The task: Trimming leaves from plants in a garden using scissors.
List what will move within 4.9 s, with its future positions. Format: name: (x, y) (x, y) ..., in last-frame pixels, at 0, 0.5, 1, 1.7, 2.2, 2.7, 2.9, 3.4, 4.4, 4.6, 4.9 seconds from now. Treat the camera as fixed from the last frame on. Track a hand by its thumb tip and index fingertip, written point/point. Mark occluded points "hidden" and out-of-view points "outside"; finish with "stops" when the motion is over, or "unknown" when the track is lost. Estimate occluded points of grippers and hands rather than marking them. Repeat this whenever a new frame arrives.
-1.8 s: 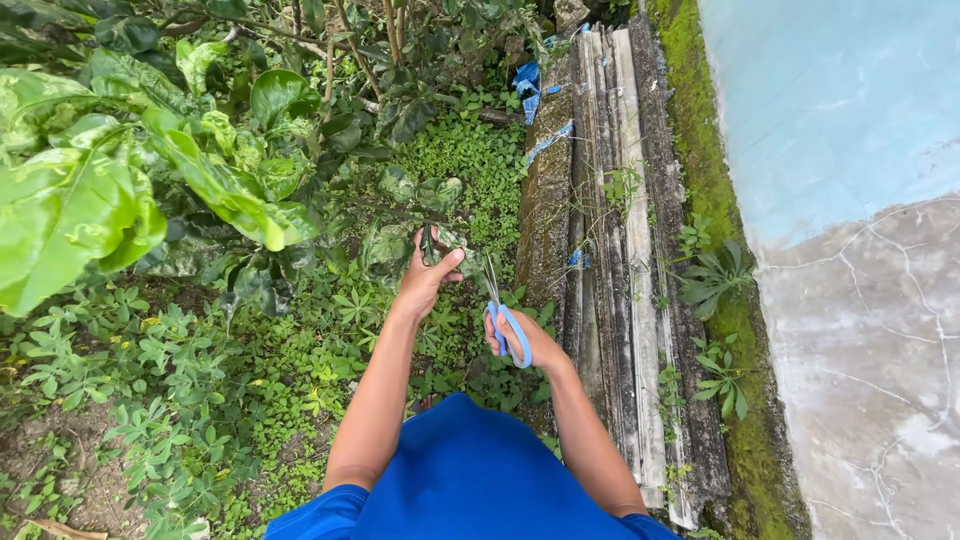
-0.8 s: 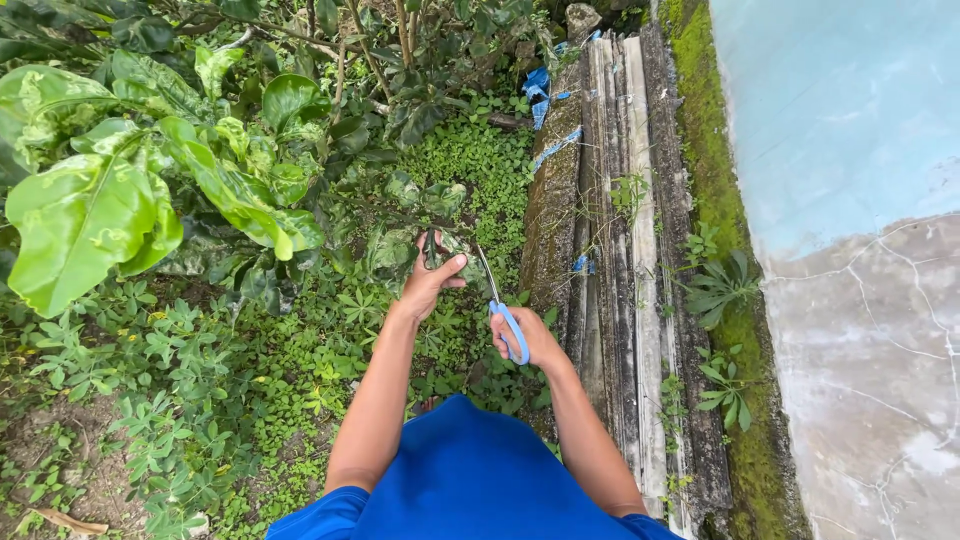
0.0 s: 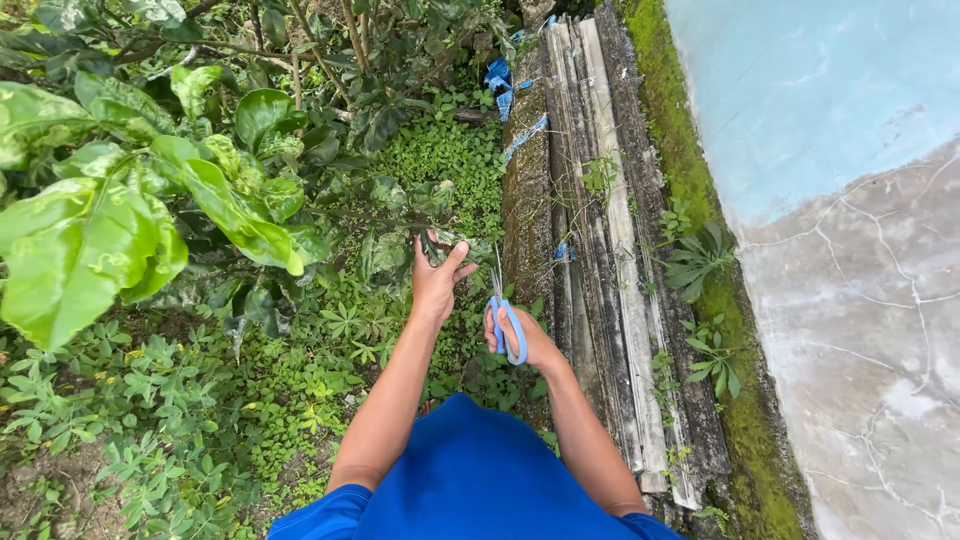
left hand: (462, 246)/(438, 226) (466, 243)/(446, 225) (465, 245)/(440, 226) (465, 247)/(441, 225) (460, 245)/(438, 226) (459, 252)/(436, 229) (459, 252)/(434, 229) (459, 253)/(434, 229) (467, 240)/(452, 228) (468, 242)/(457, 236) (468, 239)/(460, 234)

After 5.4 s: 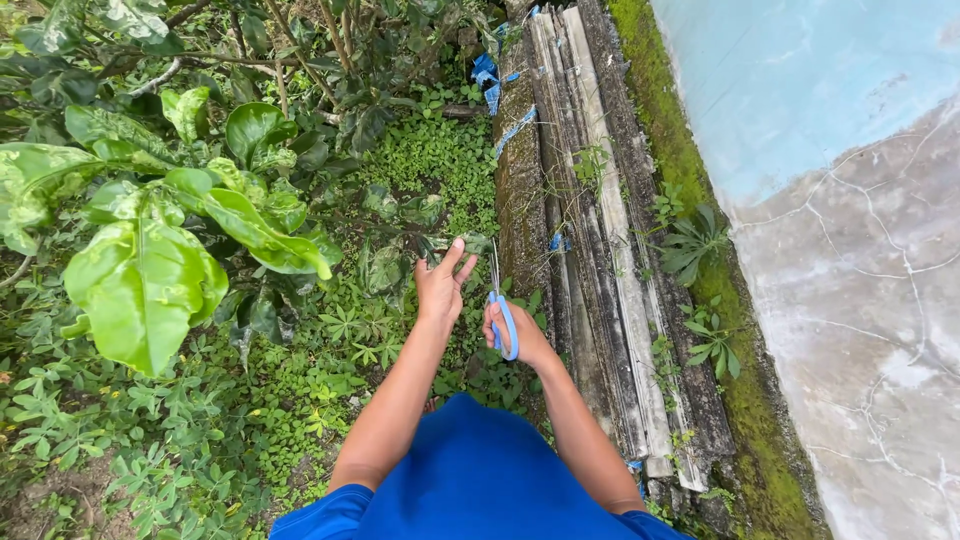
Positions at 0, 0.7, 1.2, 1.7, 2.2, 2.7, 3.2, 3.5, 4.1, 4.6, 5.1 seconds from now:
twig with small mottled leaves: (446, 245) (445, 247) (449, 250) (450, 250) (444, 248) (443, 251) (443, 251) (443, 251) (445, 255) (437, 256) (423, 255)
left hand: (457, 244)/(445, 239) (454, 248)/(445, 244) (463, 251)/(452, 249) (466, 251)/(453, 249) (457, 248)/(446, 246) (460, 253)/(449, 249) (460, 254)/(450, 251) (459, 254)/(450, 252) (461, 262)/(450, 256) (455, 262)/(442, 259) (442, 261)/(434, 263)

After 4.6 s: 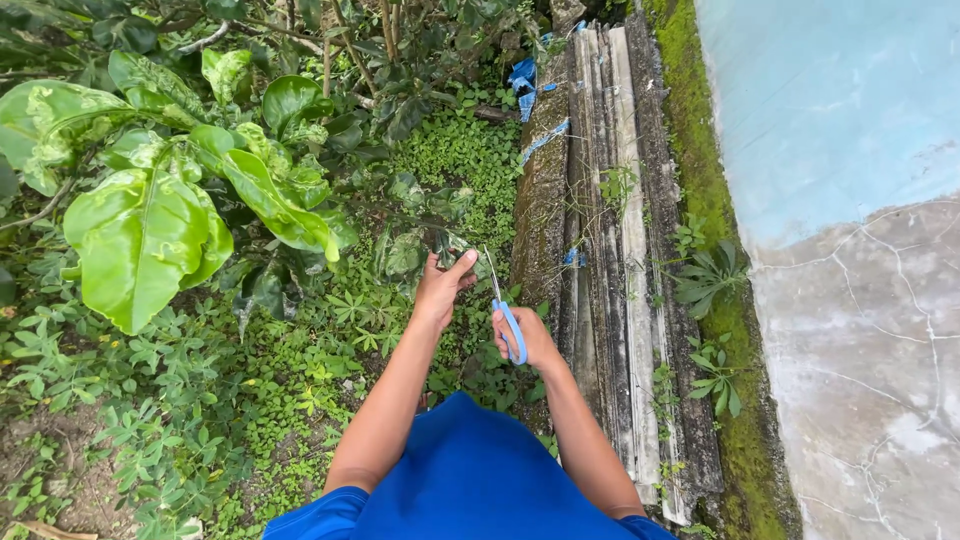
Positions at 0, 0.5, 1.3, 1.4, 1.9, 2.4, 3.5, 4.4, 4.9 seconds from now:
right hand: (491, 310)/(499, 336) (492, 306)/(482, 327) (484, 307)/(479, 331) (481, 309)/(480, 333) (489, 308)/(477, 329) (488, 313)/(470, 334) (483, 307)/(478, 331) (482, 310)/(483, 333) (483, 311)/(491, 339)

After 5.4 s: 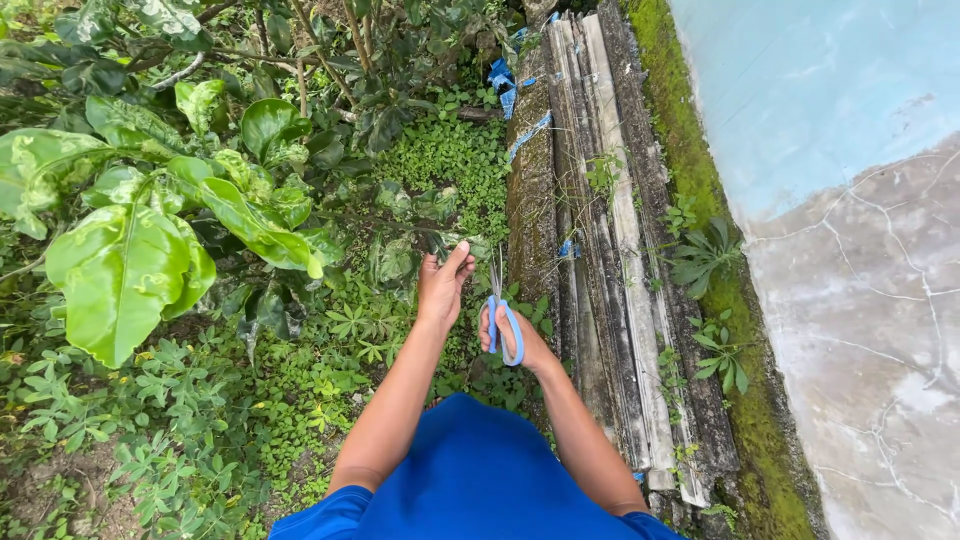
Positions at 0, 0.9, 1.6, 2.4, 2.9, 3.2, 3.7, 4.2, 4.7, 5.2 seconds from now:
left hand: (463, 247)/(457, 245) (468, 247)/(461, 251) (465, 247)/(455, 251) (466, 252)/(454, 250) (464, 254)/(453, 253) (463, 256)/(450, 253) (462, 262)/(448, 253) (466, 270)/(456, 264) (470, 271)/(458, 264) (478, 261)/(467, 258)
right hand: (500, 304)/(484, 327) (489, 302)/(480, 322) (493, 300)/(484, 325) (487, 304)/(490, 329) (487, 303)/(494, 331) (492, 306)/(487, 331) (486, 311)/(485, 333) (483, 318)/(486, 342) (489, 314)/(491, 341) (498, 322)/(480, 342)

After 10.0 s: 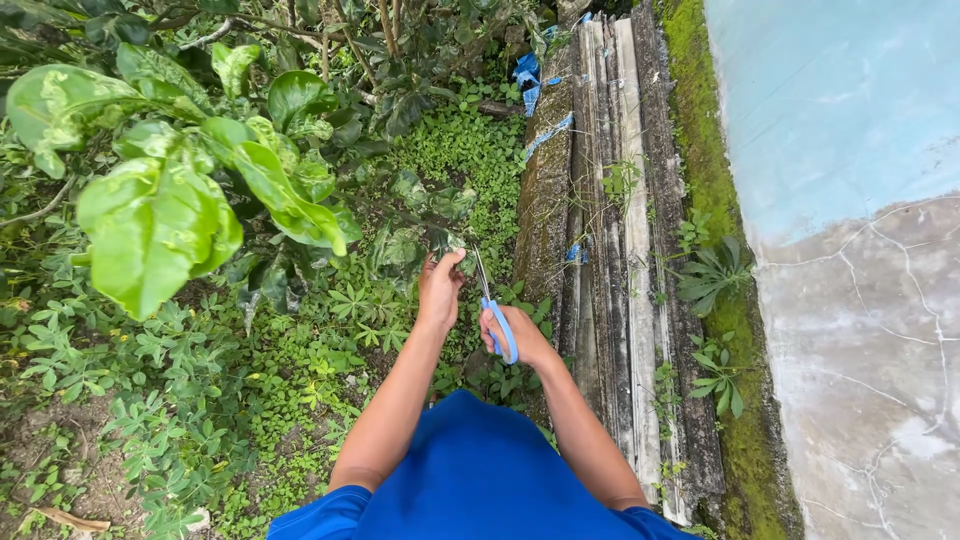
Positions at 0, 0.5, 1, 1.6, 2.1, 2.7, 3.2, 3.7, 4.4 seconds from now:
twig with small mottled leaves: (450, 241) (451, 243) (452, 244) (461, 244) (468, 241) stops
left hand: (458, 252)/(450, 252) (464, 252)/(455, 252) (466, 253)/(458, 251) (477, 253)/(467, 250) (483, 247)/(474, 249) stops
right hand: (481, 309)/(488, 333) (485, 309)/(485, 334) (482, 306)/(492, 338) (497, 305)/(485, 327) stops

